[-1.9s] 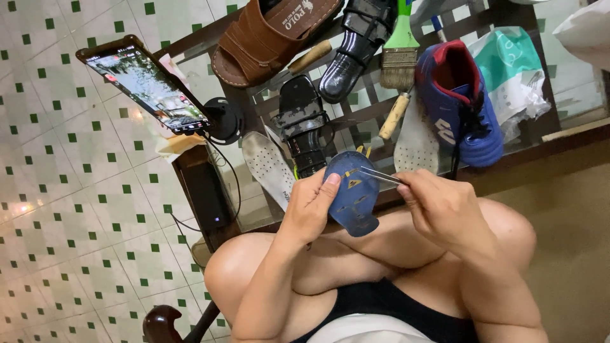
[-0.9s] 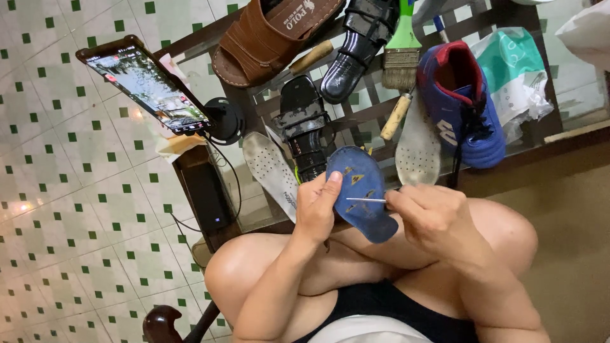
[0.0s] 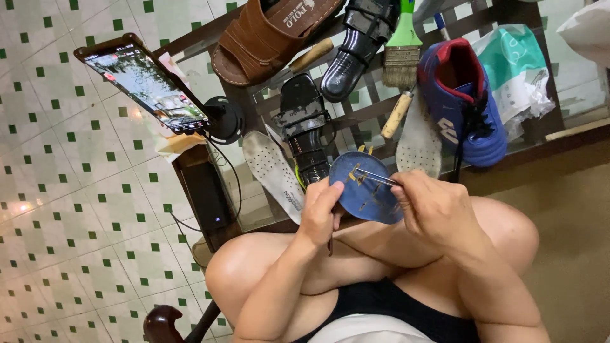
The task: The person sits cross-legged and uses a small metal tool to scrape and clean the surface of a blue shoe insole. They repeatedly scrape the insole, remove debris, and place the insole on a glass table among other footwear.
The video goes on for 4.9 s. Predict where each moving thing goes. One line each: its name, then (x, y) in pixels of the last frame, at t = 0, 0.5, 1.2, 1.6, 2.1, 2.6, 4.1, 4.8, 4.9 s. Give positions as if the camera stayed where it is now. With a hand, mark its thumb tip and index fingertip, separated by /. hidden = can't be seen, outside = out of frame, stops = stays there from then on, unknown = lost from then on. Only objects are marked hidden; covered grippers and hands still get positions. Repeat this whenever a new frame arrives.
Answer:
blue shoe insole: (366, 189) (367, 190) (366, 192) (367, 192) (366, 192) (365, 189) (364, 190) (359, 186) (349, 179)
metal tweezers: (380, 178) (382, 176) (379, 191) (382, 181) (376, 182) (382, 183) (375, 180) (370, 198) (380, 200)
brown sandpaper piece: (332, 242) (330, 241) (329, 242) (329, 242) (330, 244) (329, 244) (329, 244) (327, 238) (316, 235)
thin yellow tape strip: (353, 177) (351, 173) (353, 178) (351, 176) (351, 178) (347, 175) (351, 179) (342, 197) (352, 206)
left hand: (339, 182)/(345, 202) (337, 181)/(344, 203) (339, 183)/(342, 206) (337, 180)/(342, 203) (340, 180)/(345, 203) (338, 178)/(344, 205) (341, 177)/(348, 202) (331, 176)/(340, 195) (318, 172)/(328, 187)
right hand: (396, 185)/(390, 177) (399, 185)/(392, 179) (399, 194)/(395, 196) (399, 190)/(395, 182) (400, 184)/(393, 186) (399, 188)/(396, 184) (395, 184)/(391, 186) (402, 194)/(385, 205) (406, 199)/(392, 204)

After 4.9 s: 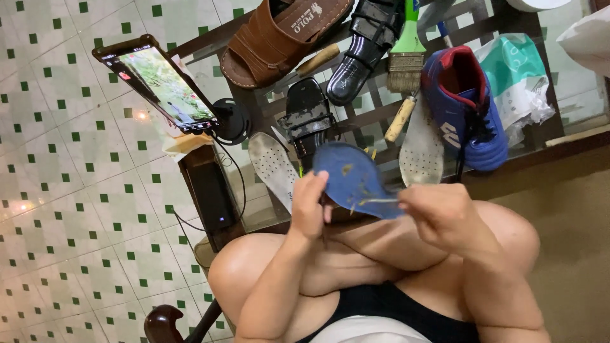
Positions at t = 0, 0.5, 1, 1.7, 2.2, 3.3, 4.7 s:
blue shoe insole: (353, 180) (289, 170) (291, 170) (290, 171) (287, 172) (284, 169) (273, 191)
metal tweezers: (383, 200) (380, 147) (389, 151) (388, 155) (384, 155) (385, 162) (337, 164)
brown sandpaper piece: (320, 234) (265, 216) (268, 215) (267, 217) (264, 218) (260, 216) (236, 228)
thin yellow tape strip: (356, 205) (358, 141) (368, 146) (366, 148) (375, 152) hidden hidden
left hand: (322, 172)/(332, 187) (241, 164)/(256, 181) (247, 165)/(259, 181) (248, 166)/(262, 182) (244, 168)/(259, 184) (236, 165)/(249, 181) (230, 173)/(239, 190)
right hand: (409, 199)/(395, 204) (394, 153)/(404, 162) (404, 161)/(412, 165) (400, 157)/(409, 161) (400, 164)/(388, 154) (395, 167)/(393, 159) (341, 166)/(341, 159)

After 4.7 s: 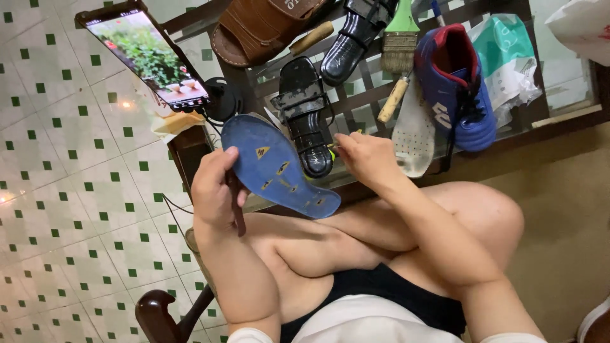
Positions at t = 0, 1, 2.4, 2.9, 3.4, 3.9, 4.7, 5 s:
blue shoe insole: (274, 170) (284, 165) stops
metal tweezers: (335, 147) (381, 129) (376, 132) hidden hidden hidden hidden hidden
brown sandpaper piece: (236, 207) (246, 206) (253, 206) stops
left hand: (230, 150)/(239, 168) (244, 146)/(254, 164) (256, 144)/(263, 167) stops
right hand: (340, 148)/(339, 142) (384, 132)/(380, 124) (380, 134)/(371, 130) (377, 134)/(373, 137) (371, 125)/(387, 144) (375, 134)/(373, 136) (376, 138)/(368, 130) (366, 142)/(378, 142)

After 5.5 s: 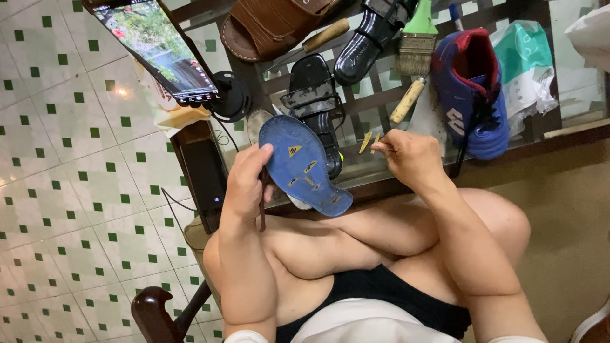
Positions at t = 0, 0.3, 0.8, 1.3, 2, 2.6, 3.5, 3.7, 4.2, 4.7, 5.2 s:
blue shoe insole: (301, 166) (302, 166) (302, 166) (301, 166) (283, 166) (206, 200) (244, 194) (298, 190) (342, 184) (350, 185) (348, 174)
metal tweezers: hidden hidden hidden hidden hidden hidden hidden (391, 123) (442, 173) (448, 170) (419, 174)
brown sandpaper piece: (262, 205) (262, 205) (263, 205) (263, 206) (245, 207) (181, 227) (216, 222) (256, 224) (295, 217) (305, 222) (311, 221)
left hand: (265, 144)/(277, 166) (267, 145)/(276, 165) (266, 145)/(276, 166) (266, 146)/(276, 168) (241, 147)/(250, 164) (129, 184)/(152, 182) (183, 163)/(206, 166) (254, 152)/(259, 165) (306, 147)/(315, 165) (314, 151)/(321, 175) (312, 152)/(322, 179)
right hand: (377, 145)/(386, 146) (390, 146)/(375, 145) (381, 145)/(377, 152) (388, 144)/(381, 133) (381, 141)/(383, 143) (390, 127)/(388, 129) (385, 127)/(386, 128) (392, 130)/(399, 112) (437, 173)/(437, 134) (429, 168)/(410, 157) (405, 175)/(394, 166)

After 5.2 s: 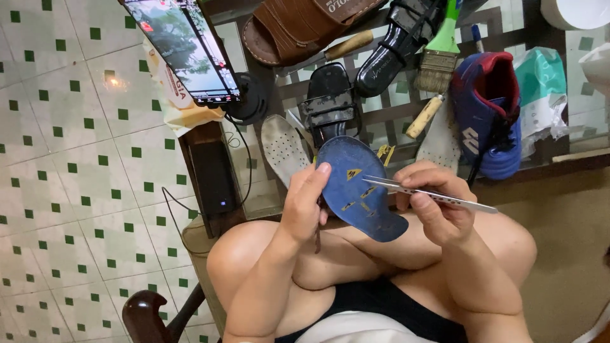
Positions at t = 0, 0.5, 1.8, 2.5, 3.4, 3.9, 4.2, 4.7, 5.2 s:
metal tweezers: (431, 194) (427, 198) (418, 205) (395, 231) (385, 234) (388, 226) (390, 233) (396, 235) (397, 231)
brown sandpaper piece: (318, 234) (324, 233) (327, 231) (323, 247) (322, 250) (323, 251) stops
left hand: (324, 164)/(332, 192) (320, 166)/(332, 193) (323, 168)/(336, 199) (331, 167)/(339, 197) (331, 168)/(338, 199) (332, 177)/(346, 191) (330, 178)/(342, 192) (332, 177)/(340, 193) (339, 168)/(346, 200)
right hand: (417, 194)/(406, 184) (415, 199)/(401, 187) (406, 206)/(388, 194) (376, 224)/(370, 215) (367, 234)/(365, 215) (373, 224)/(366, 204) (373, 233)/(363, 211) (380, 235)/(369, 217) (382, 230)/(371, 214)

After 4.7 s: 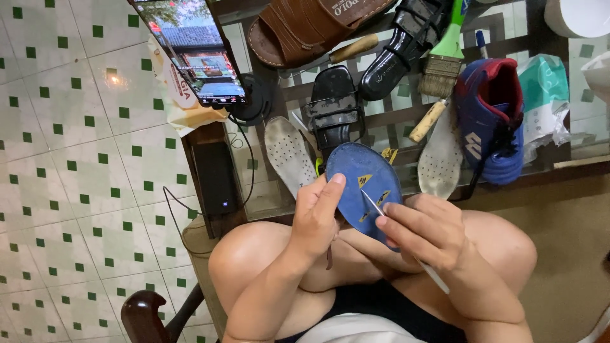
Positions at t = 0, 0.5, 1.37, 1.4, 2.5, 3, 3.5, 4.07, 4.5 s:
blue shoe insole: (364, 188) (367, 189) (370, 194) (370, 193) (380, 198) (380, 198) (381, 199) (378, 196) (378, 195)
metal tweezers: (403, 240) (404, 235) (414, 236) (415, 235) (452, 216) (454, 214) (450, 208) (454, 221) (443, 216)
brown sandpaper piece: (330, 255) (332, 256) (334, 257) (334, 256) (340, 247) stops
left hand: (337, 181)/(345, 196) (345, 171)/(352, 204) (344, 175)/(353, 204) stops
right hand: (387, 240)/(376, 221) (388, 235)/(377, 218) (400, 236)/(386, 222) (401, 235)/(387, 220) (443, 218)/(421, 200) (446, 212)/(420, 198) (440, 204)/(414, 195) (443, 223)/(416, 201) (432, 220)/(411, 196)

